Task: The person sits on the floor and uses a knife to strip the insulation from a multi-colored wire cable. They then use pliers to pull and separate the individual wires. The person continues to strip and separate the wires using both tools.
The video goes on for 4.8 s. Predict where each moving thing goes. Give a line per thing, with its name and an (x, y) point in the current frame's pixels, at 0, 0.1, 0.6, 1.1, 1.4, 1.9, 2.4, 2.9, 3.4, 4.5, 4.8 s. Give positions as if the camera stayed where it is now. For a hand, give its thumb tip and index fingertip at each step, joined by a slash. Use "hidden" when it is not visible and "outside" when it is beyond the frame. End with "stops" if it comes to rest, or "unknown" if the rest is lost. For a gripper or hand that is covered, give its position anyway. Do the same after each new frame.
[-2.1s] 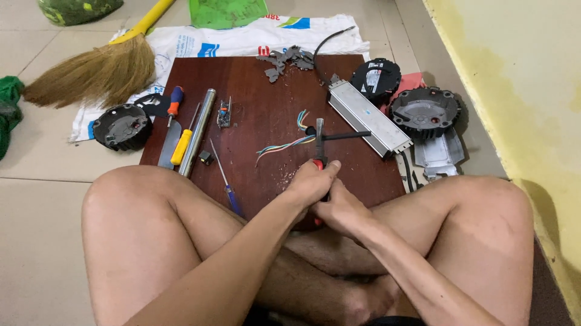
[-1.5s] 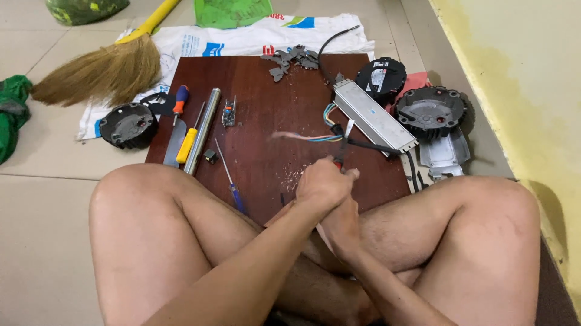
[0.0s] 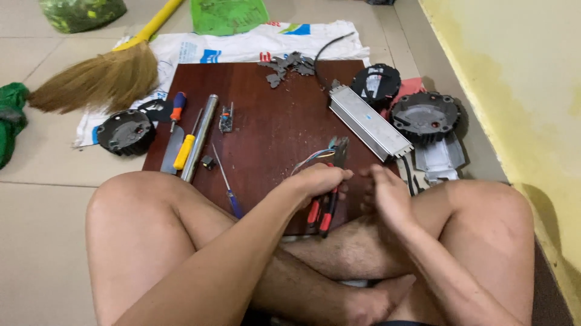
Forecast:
red and black pliers: (330, 179) (324, 177) (318, 192) (293, 192) (261, 168) (251, 183) (253, 182) (253, 182) (253, 182) (253, 182) (261, 180)
multi-colored wire bundle: (322, 155) (320, 166) (320, 166) (320, 166) (307, 183) (304, 180) (307, 187) (304, 201) (301, 202) (298, 210) (345, 233)
short black cable sheath: hidden (378, 191) (411, 123) stops
left hand: (353, 173)/(348, 190) (343, 178)/(336, 193) (331, 197)/(314, 199) (292, 192)/(291, 186) (270, 171)/(257, 170) (285, 195)/(287, 180) (302, 185)/(305, 185) (299, 179)/(305, 184) (281, 182)/(286, 192) (330, 220)/(332, 238) (262, 186)/(251, 174)
right hand: (371, 167)/(360, 175) (376, 175)/(366, 178) (365, 148)/(350, 165) (344, 174)/(342, 173) (322, 185)/(320, 171) (316, 182)/(325, 183) (324, 177)/(322, 179) (322, 184)/(318, 190) (317, 185)/(314, 188) (329, 181)/(321, 188) (338, 169)/(336, 178)

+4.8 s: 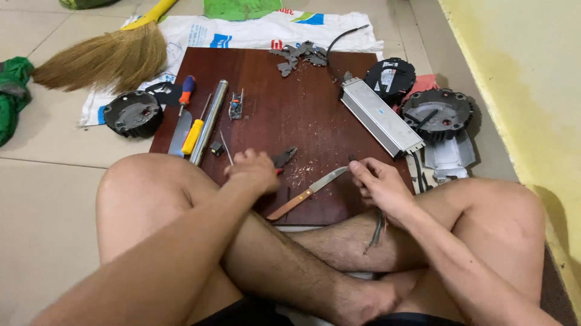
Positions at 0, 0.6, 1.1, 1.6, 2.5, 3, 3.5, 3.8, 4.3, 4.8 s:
red and black pliers: (272, 168) (304, 175) (320, 178) (314, 181) (320, 182) (321, 175) (327, 174) (326, 161) (362, 166) (364, 166)
multi-colored wire bundle: (379, 222) (378, 221) (379, 225) (382, 229) (380, 238) (376, 231) (358, 172) (347, 136) (406, 160) (407, 159)
left hand: (272, 175)/(261, 162) (302, 185)/(295, 178) (315, 193)/(315, 182) (304, 193)/(303, 179) (311, 191)/(310, 181) (323, 183)/(316, 179) (323, 178)/(310, 181) (339, 170)/(326, 174) (357, 179)/(348, 178) (361, 178)/(349, 181)
right hand: (352, 161)/(349, 171) (352, 166)/(351, 175) (348, 169)/(351, 180) (344, 177)/(349, 183) (345, 183)/(349, 189) (348, 174)/(349, 182) (348, 167)/(372, 156) (311, 224)/(311, 209) (326, 205)/(327, 196) (320, 210)/(323, 200)

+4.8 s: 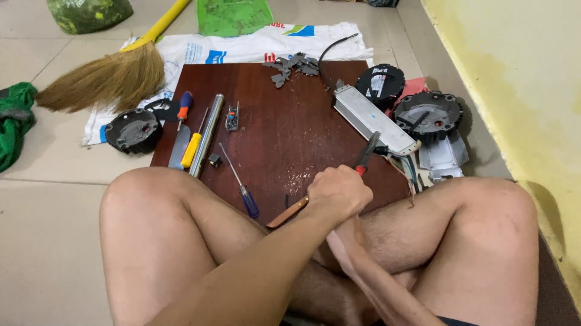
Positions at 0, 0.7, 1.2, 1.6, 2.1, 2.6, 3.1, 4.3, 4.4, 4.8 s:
red and black pliers: (360, 169) (327, 194) (310, 182) (299, 165) (271, 179) stops
wooden-handled knife: (302, 201) (302, 201) (302, 201) (302, 201) (302, 201) (304, 195) (286, 192) (307, 190) stops
multi-colored wire bundle: (402, 161) (359, 175) (361, 170) (377, 163) (380, 166) (380, 166) (353, 163) (339, 188) stops
left hand: (356, 180)/(345, 185) (346, 201)/(341, 218) (327, 193)/(318, 201) (300, 173)/(289, 172) (274, 184)/(267, 173) (299, 204)/(296, 199) (293, 196)/(289, 192) (326, 190)/(331, 203) (327, 192)/(329, 204) (325, 194)/(327, 197)
right hand: (320, 215)/(323, 205) (344, 184)/(356, 175) (364, 188)/(371, 170) (357, 175)/(356, 170) (312, 186)/(310, 183) (411, 119)/(400, 125) (359, 163)/(360, 159) (336, 193)/(336, 181) stops

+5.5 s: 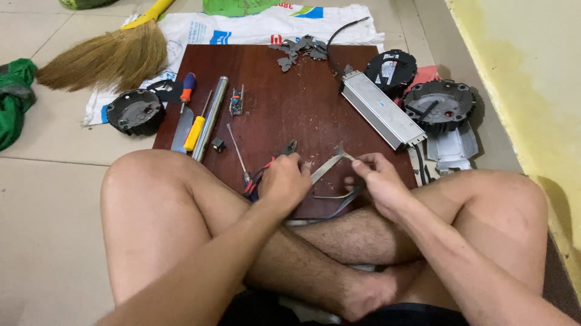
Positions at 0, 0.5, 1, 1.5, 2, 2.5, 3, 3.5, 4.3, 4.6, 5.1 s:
wooden-handled knife: (312, 178) (311, 181) (319, 165) (341, 173) (354, 170) (360, 170) (365, 169) (361, 167) (314, 159) (297, 156) (297, 156)
multi-colored wire bundle: (356, 177) (353, 171) (352, 174) (360, 166) (368, 164) (371, 165) (375, 165) (370, 164) (367, 157) (361, 160) (327, 148)
left hand: (307, 167)/(302, 169) (306, 188)/(303, 185) (318, 166)/(322, 170) (342, 169)/(334, 176) (359, 173)/(347, 185) (369, 165)/(354, 184) (373, 172)/(360, 187) (367, 169)/(355, 185) (326, 150)/(315, 155) (352, 169)/(347, 168) (304, 152)/(301, 153)
right hand: (353, 161)/(355, 158) (352, 166)/(350, 160) (352, 163)/(351, 164) (363, 160)/(359, 164) (365, 162)/(367, 169) (366, 164)/(370, 172) (373, 165)/(373, 174) (369, 164)/(369, 168) (369, 159)/(361, 161) (371, 153)/(355, 161) (363, 159)/(361, 162)

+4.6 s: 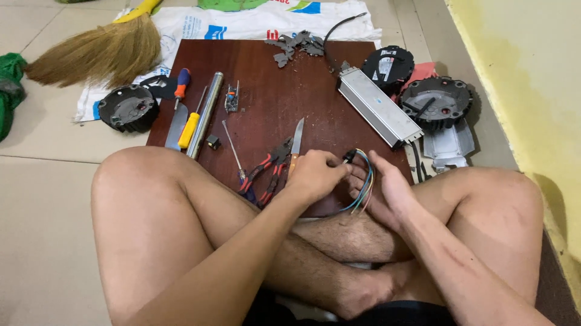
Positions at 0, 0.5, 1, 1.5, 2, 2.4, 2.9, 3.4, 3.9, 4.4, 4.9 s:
multi-colored wire bundle: (357, 158) (323, 145) (312, 148) (306, 125) (325, 153) (429, 73) (428, 95) stops
small circuit board: (231, 100) (231, 100) (231, 100) (231, 100) (231, 100) (231, 100) (231, 100) (246, 103) (326, 183) (328, 176) (328, 170)
left hand: (348, 167)/(343, 166) (300, 149)/(297, 150) (312, 173)/(316, 182) (280, 140)/(283, 137) (300, 151)/(294, 147) (289, 153)/(288, 159) (244, 118)/(235, 111) (253, 124)/(241, 120) (312, 204)/(313, 201) (309, 198)/(307, 190) (297, 175)/(293, 168)
right hand: (367, 151)/(352, 159) (360, 156)/(358, 159) (354, 147)/(338, 163) (404, 136)/(360, 148) (336, 155)/(332, 170) (455, 65)/(446, 73) (345, 178)/(347, 172) (343, 176)/(346, 175) (334, 175)/(348, 164) (345, 171)/(343, 169) (341, 183)/(343, 177)

